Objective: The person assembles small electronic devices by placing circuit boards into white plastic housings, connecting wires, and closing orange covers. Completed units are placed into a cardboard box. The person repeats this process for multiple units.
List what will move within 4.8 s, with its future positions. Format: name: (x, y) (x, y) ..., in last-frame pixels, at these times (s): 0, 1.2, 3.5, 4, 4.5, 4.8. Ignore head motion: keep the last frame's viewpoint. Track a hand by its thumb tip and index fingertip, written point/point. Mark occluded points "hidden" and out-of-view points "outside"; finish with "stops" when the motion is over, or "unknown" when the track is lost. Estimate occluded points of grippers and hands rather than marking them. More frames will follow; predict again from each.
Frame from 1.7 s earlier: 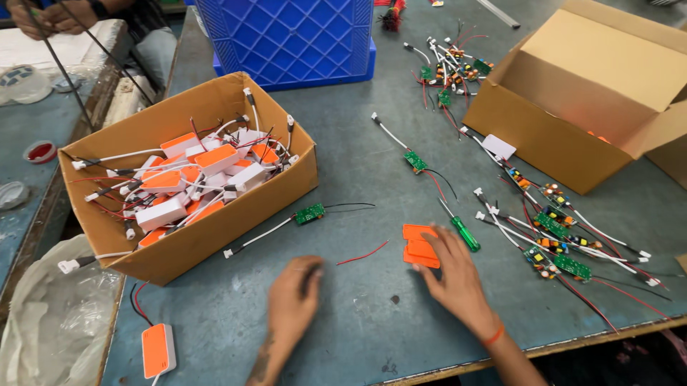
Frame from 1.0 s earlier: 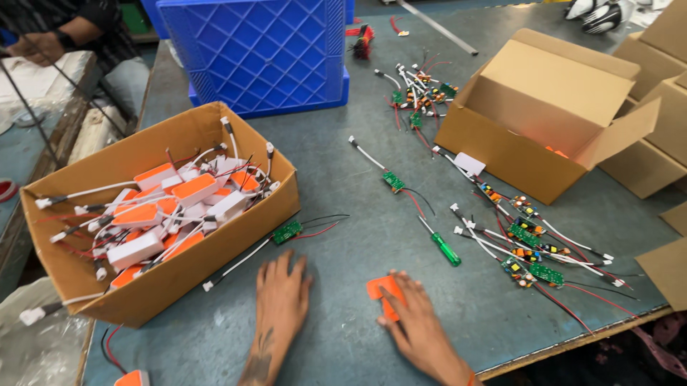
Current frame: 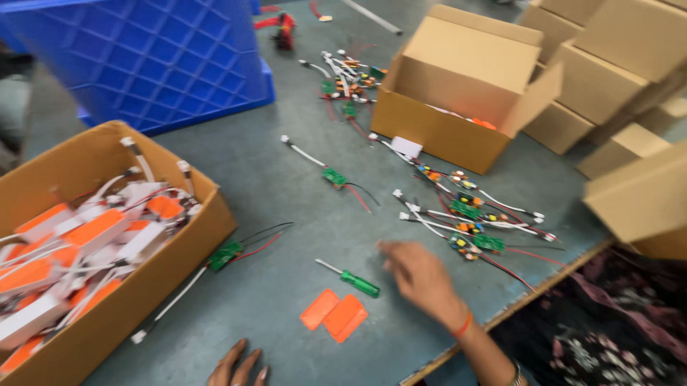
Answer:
cardboard box with hinged lid: (456, 105) (456, 105) (492, 49) (365, 135) (369, 172) (352, 159)
green circuit board with wires: (489, 243) (395, 279) (415, 271) stops
green circuit board with wires: (464, 248) (379, 288) (391, 280) stops
circuit board with orange components: (469, 227) (375, 265) (390, 258) stops
left hand: (265, 365)/(256, 349) (77, 311)/(72, 299) unknown
right hand: (396, 267)/(383, 246) (382, 284)/(383, 254) (481, 134)/(474, 123) (407, 188)/(397, 173) (419, 184)/(416, 161) (419, 159)/(417, 139)

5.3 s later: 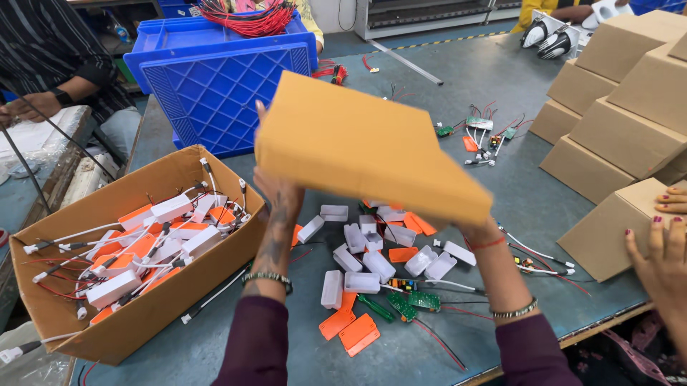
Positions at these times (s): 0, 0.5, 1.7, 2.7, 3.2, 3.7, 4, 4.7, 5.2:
cardboard box with hinged lid: (360, 150) (318, 82) (291, 126) (257, 228) stops
white plastic housing: (334, 212) (334, 212) (334, 212) (346, 204) (331, 313) (325, 384) outside outside outside
green circuit board with wires: (424, 300) (424, 300) (424, 300) (424, 300) (424, 300) (417, 318) (427, 305) (385, 349) outside
left hand: (295, 148)/(276, 119) (254, 146)/(215, 83) (228, 139)/(212, 136) (336, 214)/(341, 195) (322, 328)/(323, 300) outside/(315, 373) outside/(315, 372) outside/(290, 372) outside
right hand: (443, 175)/(435, 161) (425, 174)/(429, 157) (408, 257)/(410, 244) (457, 275)/(455, 266) (456, 279)/(454, 268) (407, 334)/(408, 316) (442, 310)/(437, 297) (407, 349)/(393, 336) outside

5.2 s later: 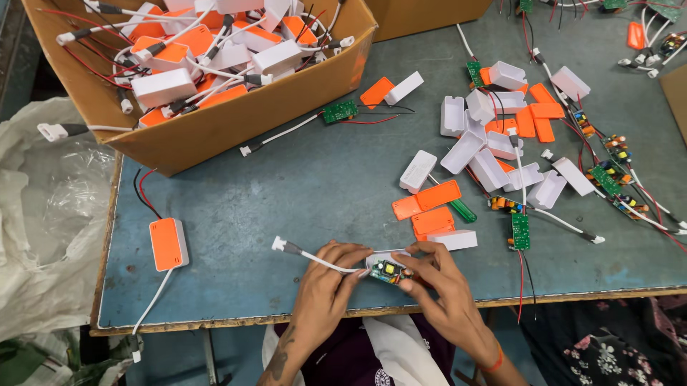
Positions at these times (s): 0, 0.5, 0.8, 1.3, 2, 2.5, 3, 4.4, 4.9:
white plastic housing: (386, 263) (382, 263) (383, 265) (381, 266) (384, 269) (382, 268) (392, 268) stops
green circuit board with wires: (391, 272) (377, 263) (377, 267) (376, 267) (375, 265) (373, 263) (386, 261) (406, 264) (397, 268)
left hand: (363, 274)/(368, 250) (379, 285)/(364, 246) (379, 279)/(366, 248) (377, 282)/(369, 255) (374, 281)/(371, 253) (374, 282)/(371, 252) (374, 283)/(372, 259) (389, 282)/(386, 264) (379, 290)/(382, 263)
right hand: (403, 283)/(397, 258) (397, 275)/(396, 250) (395, 277)/(391, 252) (394, 277)/(387, 254) (392, 283)/(388, 262) (392, 282)/(388, 262) (401, 281)/(399, 249) (439, 272)/(426, 257) (403, 282)/(397, 262)

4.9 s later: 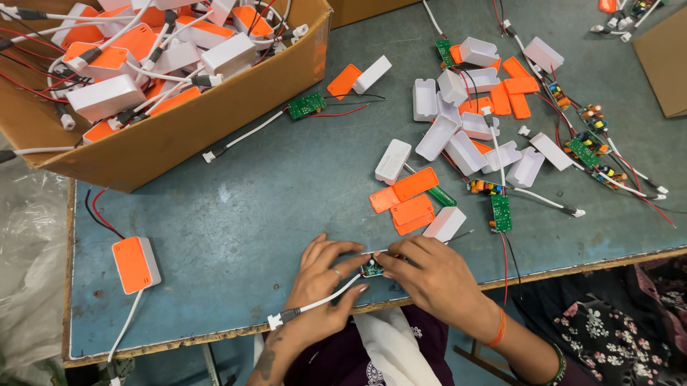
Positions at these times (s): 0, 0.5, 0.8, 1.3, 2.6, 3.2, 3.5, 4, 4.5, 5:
white plastic housing: (381, 264) (380, 263) (383, 263) (386, 263) (390, 260) (389, 262) (380, 267) (383, 265) (375, 264) (365, 263)
green circuit board with wires: (376, 266) (376, 265) (379, 265) (382, 265) (389, 259) (386, 262) (376, 268) (382, 264) (375, 263) (365, 262)
orange plastic cover: (415, 183) (415, 183) (415, 183) (415, 183) (415, 183) (415, 183) (415, 183) (415, 183) (415, 187) (452, 196)
left hand: (363, 287)/(365, 258) (357, 270)/(364, 262) (363, 264)/(370, 258) (369, 261)/(375, 251) (377, 279)/(391, 266) (375, 275)/(374, 239) (369, 279)/(367, 234) (376, 280)/(355, 229) (363, 276)/(341, 225) (353, 277)/(338, 235)
right hand: (387, 277)/(380, 256) (388, 272)/(380, 262) (386, 278)/(381, 263) (388, 271)/(384, 262) (418, 281)/(408, 265) (393, 281)/(395, 257) (370, 268)/(371, 256) (408, 266)/(401, 259) (427, 199)/(419, 180) (471, 220)/(473, 214)

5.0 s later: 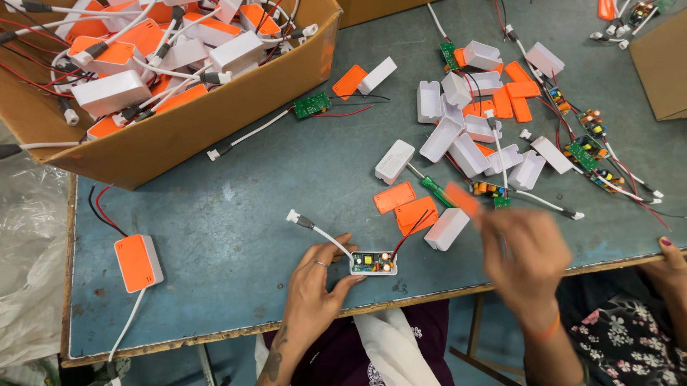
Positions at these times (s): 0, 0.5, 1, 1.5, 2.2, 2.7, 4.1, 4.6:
white plastic housing: (374, 264) (364, 263) (363, 262) (361, 263) (362, 269) (358, 268) (353, 260) (353, 253)
green circuit board with wires: (374, 263) (364, 263) (357, 257) hidden hidden hidden hidden (352, 251)
orange plastic cover: (463, 199) (418, 257) (370, 272) (361, 262) (361, 272) (353, 269) (354, 250) (393, 212)
left hand: (361, 277)/(347, 235) (354, 277)/(341, 239) (339, 254)/(338, 243) (330, 250)/(334, 248) (355, 272)/(346, 254) (343, 271)/(348, 258) (347, 254)/(344, 237) (351, 265)/(344, 230)
right hand: (481, 223)/(483, 218) (421, 273)/(426, 248) (380, 286)/(381, 255) (368, 280)/(364, 252) (369, 285)/(365, 256) (398, 273)/(395, 262) (377, 263)/(380, 231) (406, 229)/(407, 213)

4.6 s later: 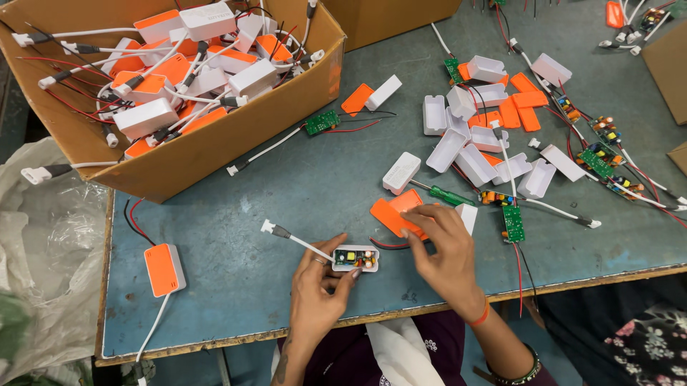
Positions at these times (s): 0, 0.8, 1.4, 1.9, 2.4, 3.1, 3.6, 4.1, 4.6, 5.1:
white plastic housing: (355, 258) (347, 265) (338, 265) (338, 264) (337, 264) (335, 260) (336, 259) (336, 256) (343, 258) (340, 252)
green circuit board with wires: (355, 257) (389, 225) (362, 209) (362, 209) (362, 209) (358, 199) (355, 142) stops
green circuit board with wires: (513, 223) (513, 223) (513, 223) (513, 223) (513, 223) (513, 223) (513, 223) (513, 223) (513, 223) (536, 218)
loose red and black wire pair: hidden (391, 245) (380, 244) (387, 246) (373, 250) (358, 177) (348, 127) (328, 117) (350, 121) (350, 121)
left hand: (354, 271)/(346, 237) (349, 274)/(338, 250) (340, 277)/(328, 252) (340, 276)/(327, 250) (338, 277)/(323, 244) (334, 271)/(324, 245) (333, 271)/(325, 243) (333, 269)/(325, 242) (338, 275)/(332, 243) (341, 268)/(329, 238)
right hand: (405, 233)/(404, 218) (401, 201)/(400, 196) (373, 233)/(381, 221) (395, 237)/(400, 231) (387, 255)/(389, 247) (364, 210)/(367, 196) (354, 144)/(353, 119) (342, 120)/(334, 113) (462, 135)/(450, 121) (524, 227)/(547, 215)

